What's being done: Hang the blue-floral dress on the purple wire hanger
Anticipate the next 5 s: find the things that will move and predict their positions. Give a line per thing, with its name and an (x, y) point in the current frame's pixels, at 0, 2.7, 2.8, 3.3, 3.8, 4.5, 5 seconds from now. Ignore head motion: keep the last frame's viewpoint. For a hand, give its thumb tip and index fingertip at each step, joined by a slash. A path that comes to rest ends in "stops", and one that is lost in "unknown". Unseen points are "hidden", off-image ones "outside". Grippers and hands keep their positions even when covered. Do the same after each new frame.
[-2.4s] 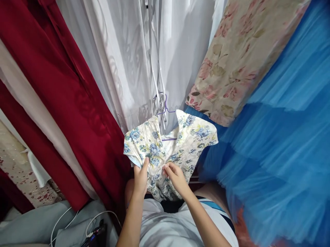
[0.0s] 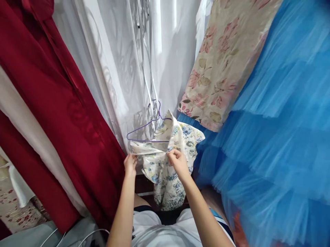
blue-floral white dress: (169, 161) (180, 170) (179, 171) (154, 162) (159, 168) (168, 162) (162, 164)
left hand: (132, 151)/(133, 154) (171, 177)/(172, 174) (168, 177)/(169, 175) (119, 140)/(123, 137) (139, 132)/(139, 128) (132, 131)/(133, 131) (123, 137)/(123, 137)
right hand: (168, 153)/(170, 159) (174, 145)/(176, 145) (175, 145)/(176, 145) (171, 142)/(176, 148) (190, 150)/(193, 129) unknown

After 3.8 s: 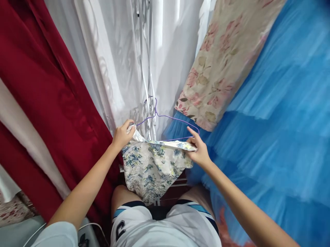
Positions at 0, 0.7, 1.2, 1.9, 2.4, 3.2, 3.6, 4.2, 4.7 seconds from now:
blue-floral white dress: (154, 165) (163, 159) (157, 160) hidden hidden (146, 158) (151, 159) (151, 154) (151, 160)
purple wire hanger: (159, 124) (153, 120) (155, 120) hidden hidden (151, 126) stops
left hand: (136, 128)/(136, 124) (128, 127)/(130, 126) (119, 133)/(119, 133) unknown

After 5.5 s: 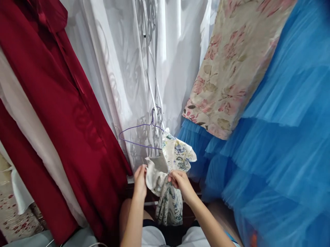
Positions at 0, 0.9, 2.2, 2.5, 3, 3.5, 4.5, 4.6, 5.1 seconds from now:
blue-floral white dress: (170, 175) (196, 190) (158, 170) (163, 166) (115, 216) (160, 165) (162, 170) (163, 178) (166, 173)
purple wire hanger: (148, 134) (148, 134) (148, 134) (143, 122) (123, 170) (175, 129) (162, 129) (160, 135) (161, 132)
left hand: (144, 164)/(146, 167) (171, 194)/(166, 199) (135, 131)/(134, 136) (134, 130)/(136, 130) (145, 134)/(149, 144) (128, 165)/(144, 157) (158, 187)/(153, 179) (156, 191)/(152, 185) (156, 208)/(153, 196)
right hand: (169, 174)/(168, 183) (203, 159)/(204, 161) (189, 137)/(190, 143) (179, 124)/(178, 130) (167, 182)/(161, 152) (196, 151)/(199, 133) (192, 145)/(189, 127) (195, 153)/(190, 133) (177, 186)/(177, 191)

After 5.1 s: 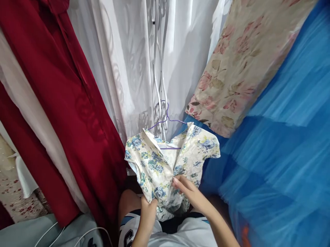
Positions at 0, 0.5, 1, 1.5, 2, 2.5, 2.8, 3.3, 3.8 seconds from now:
blue-floral white dress: (168, 168) (169, 169) (172, 160) (172, 166) (170, 163) (168, 166) (186, 173) (211, 219) (206, 173)
left hand: (156, 200)/(153, 189) (157, 195)/(147, 181) (179, 198)/(182, 193) (162, 144)/(162, 133) (158, 127)/(159, 129) (129, 152)/(127, 154) (161, 164)/(164, 166) (202, 201)/(204, 206) (163, 169)/(160, 171)
right hand: (178, 180)/(177, 185) (172, 180)/(176, 191) (174, 144)/(177, 152) (174, 136)/(175, 141) (168, 143)/(171, 148) (168, 164)/(171, 169) (180, 184)/(180, 173) (215, 210)/(212, 207) (229, 146)/(230, 149)

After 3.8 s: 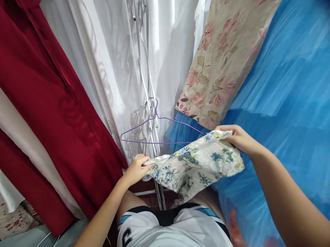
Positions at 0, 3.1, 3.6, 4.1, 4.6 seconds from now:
blue-floral white dress: (193, 165) (153, 167) (152, 166) (153, 159) (155, 160)
right hand: (212, 138)/(214, 140) (159, 185)/(162, 189) (165, 180)/(166, 191) (157, 180)/(156, 190) (148, 128)/(145, 132)

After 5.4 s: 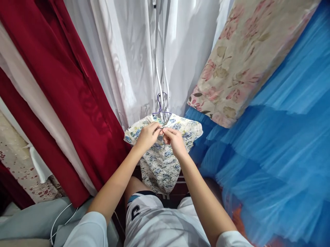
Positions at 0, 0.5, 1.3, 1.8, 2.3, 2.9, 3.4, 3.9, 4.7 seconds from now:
blue-floral white dress: (161, 151) (159, 144) (166, 173) (187, 182) (178, 147) (164, 149) (165, 154) (146, 169) (163, 144)
purple wire hanger: (161, 114) (161, 114) (161, 114) (161, 114) (161, 114) (161, 114) (162, 115) (128, 118) (183, 113)
left hand: (161, 129)/(163, 131) (122, 116)/(121, 118) (167, 146)/(166, 145) (184, 171)/(184, 164) (167, 154)/(162, 153) (128, 128)/(130, 128) (142, 115)/(139, 122) (132, 112)/(138, 120) (136, 134)/(149, 133)
right hand: (163, 129)/(162, 135) (160, 146)/(160, 153) (175, 157)/(173, 164) (186, 158)/(184, 162) (182, 114)/(185, 119) (177, 118)/(177, 123) (198, 125)/(187, 130) (174, 163)/(161, 151) (197, 131)/(199, 116)

